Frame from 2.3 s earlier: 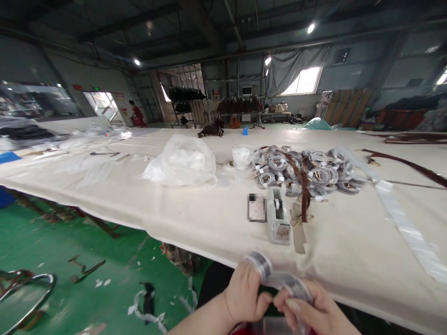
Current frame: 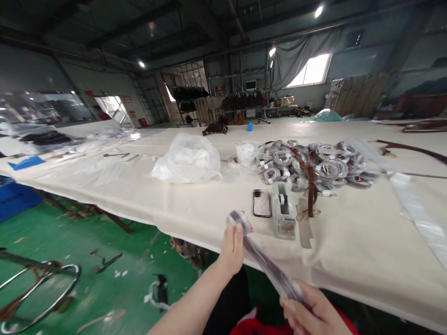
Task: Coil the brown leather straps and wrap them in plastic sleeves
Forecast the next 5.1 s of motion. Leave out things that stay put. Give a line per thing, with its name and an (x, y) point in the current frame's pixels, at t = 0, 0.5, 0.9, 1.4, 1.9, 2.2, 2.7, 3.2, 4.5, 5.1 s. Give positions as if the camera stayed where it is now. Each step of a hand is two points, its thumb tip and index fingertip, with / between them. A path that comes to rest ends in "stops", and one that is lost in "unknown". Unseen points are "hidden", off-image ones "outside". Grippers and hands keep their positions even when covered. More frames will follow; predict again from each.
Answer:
brown strap in plastic sleeve: (255, 247) (286, 281) (275, 294) (280, 294) (281, 276) (295, 331) outside (294, 324) outside (290, 333)
left hand: (239, 227)/(246, 221) (296, 301)/(284, 300) (270, 262)/(286, 298) (270, 263)/(279, 269) (269, 251)/(271, 259) (301, 318)/(300, 289) (289, 300)/(291, 314) (286, 297)/(288, 311) stops

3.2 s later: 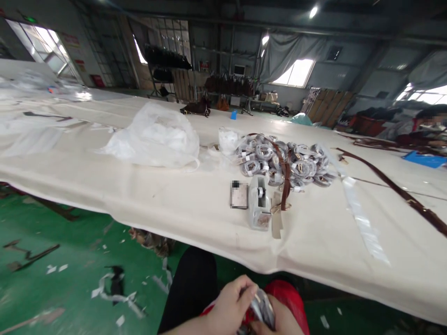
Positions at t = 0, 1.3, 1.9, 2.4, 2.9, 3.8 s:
brown strap in plastic sleeve: (259, 310) (258, 323) (256, 321) (262, 313) (259, 314) (254, 326)
white paper band: hidden hidden hidden hidden (276, 219) (298, 230)
right hand: (258, 326)/(253, 308) (253, 326)/(251, 312) (251, 322)/(249, 304) (277, 261)/(274, 259) (276, 235)/(272, 226) (317, 233)/(315, 227)

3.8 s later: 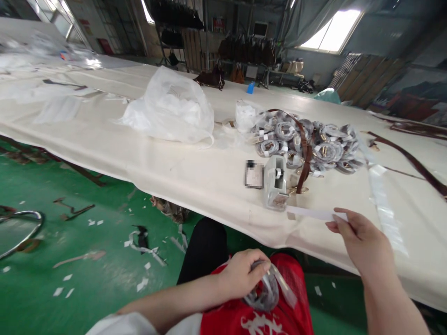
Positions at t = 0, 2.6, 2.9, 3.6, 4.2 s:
white paper band: (316, 214) hidden hidden (279, 290) (272, 268)
left hand: (267, 265)/(270, 268) (266, 257)/(271, 263) (267, 258)/(271, 263) (269, 258)/(273, 263) (272, 259)/(267, 277)

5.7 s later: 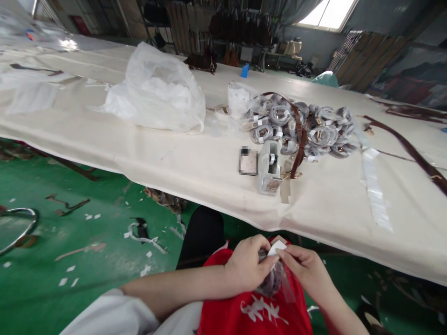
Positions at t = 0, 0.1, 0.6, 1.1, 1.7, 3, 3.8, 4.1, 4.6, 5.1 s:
brown strap in plastic sleeve: (271, 274) (270, 274) (270, 276) (267, 274) (255, 264) hidden hidden (252, 266) (253, 243) (249, 238)
white paper band: (277, 248) (277, 249) (274, 253) (269, 257) (261, 248) hidden hidden (251, 255) (251, 238) (247, 232)
piece of clear tape: hidden hidden hidden hidden hidden hidden (277, 188) (281, 213) (257, 246) hidden
left hand: (274, 257)/(268, 256) (274, 259)/(266, 248) (276, 266)/(268, 247) (270, 270)/(265, 268) (259, 253)/(268, 243) unknown
right hand: (277, 252)/(275, 262) (276, 253)/(277, 264) (271, 256)/(272, 260) (270, 253)/(275, 258) (268, 267)/(257, 242) (281, 172)/(276, 177) (275, 187)/(274, 194) (279, 212)/(281, 217) (258, 249)/(260, 264) (252, 244)/(254, 261)

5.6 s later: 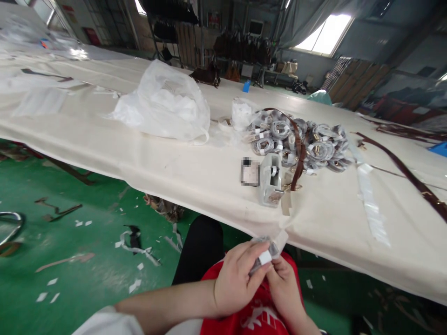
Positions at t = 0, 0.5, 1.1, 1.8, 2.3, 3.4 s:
brown strap in plastic sleeve: (264, 254) (275, 258) (273, 256) (280, 274) (282, 268) (299, 202)
white paper band: (265, 258) (273, 264) (271, 262) (278, 272) (271, 265) (294, 195)
left hand: (264, 267)/(268, 246) (277, 283)/(285, 266) (273, 280)/(283, 267) (278, 295)/(289, 282) (273, 275)/(280, 258) (226, 175)/(219, 165)
right hand: (261, 259)/(257, 264) (263, 261)/(271, 275) (266, 264)/(269, 275) (275, 282)/(271, 260) (278, 274)/(271, 258) (311, 190)/(304, 196)

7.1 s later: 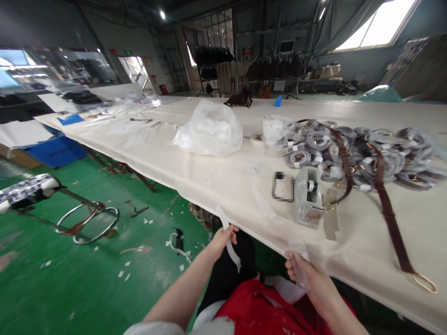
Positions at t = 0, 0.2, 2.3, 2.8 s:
long clear plastic sleeve: (298, 265) (310, 273) hidden hidden
translucent white strip: (228, 234) (229, 235) (249, 150) (216, 122)
left hand: (236, 222)/(238, 232) (229, 215)/(236, 226) (249, 157)/(246, 158) (231, 122)/(226, 119)
right hand: (291, 253)/(287, 256) (307, 262)/(302, 266) unknown

